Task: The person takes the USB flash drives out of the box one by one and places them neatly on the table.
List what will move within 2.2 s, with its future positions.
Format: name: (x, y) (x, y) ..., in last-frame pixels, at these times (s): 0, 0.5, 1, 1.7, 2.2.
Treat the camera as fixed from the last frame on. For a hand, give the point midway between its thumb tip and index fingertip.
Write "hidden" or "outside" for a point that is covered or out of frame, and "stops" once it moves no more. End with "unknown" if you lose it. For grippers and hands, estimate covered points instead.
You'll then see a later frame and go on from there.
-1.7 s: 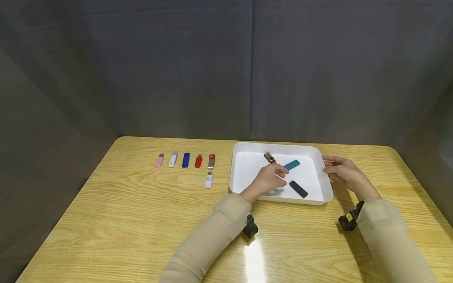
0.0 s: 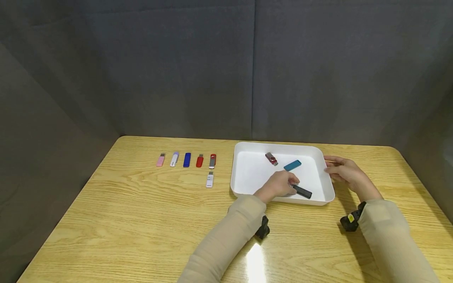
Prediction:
black USB flash drive: (302, 192) (301, 189) (295, 177) (289, 163) (272, 152)
left hand: (294, 185) (293, 185) (287, 178) (283, 166) (267, 156)

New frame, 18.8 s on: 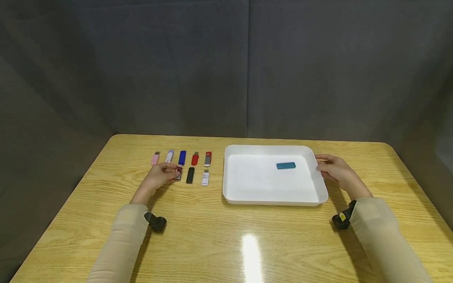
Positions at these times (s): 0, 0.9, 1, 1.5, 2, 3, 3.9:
left hand: (182, 169) (182, 169) (182, 169) (182, 170) (182, 170) (186, 161) (241, 154)

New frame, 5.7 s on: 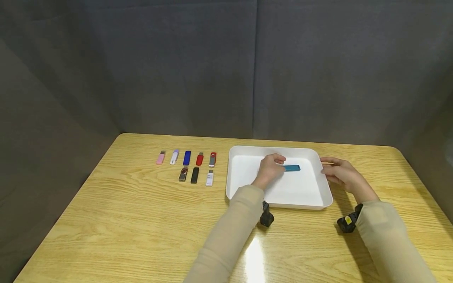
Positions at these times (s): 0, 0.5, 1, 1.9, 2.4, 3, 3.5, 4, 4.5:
teal USB flash drive: (291, 168) (291, 168) (290, 168) (291, 167) (290, 166) (290, 161) (286, 157) (285, 151) (278, 147)
left hand: (282, 163) (282, 163) (282, 165) (284, 167) (283, 167) (284, 164) (283, 161) (283, 154) (276, 146)

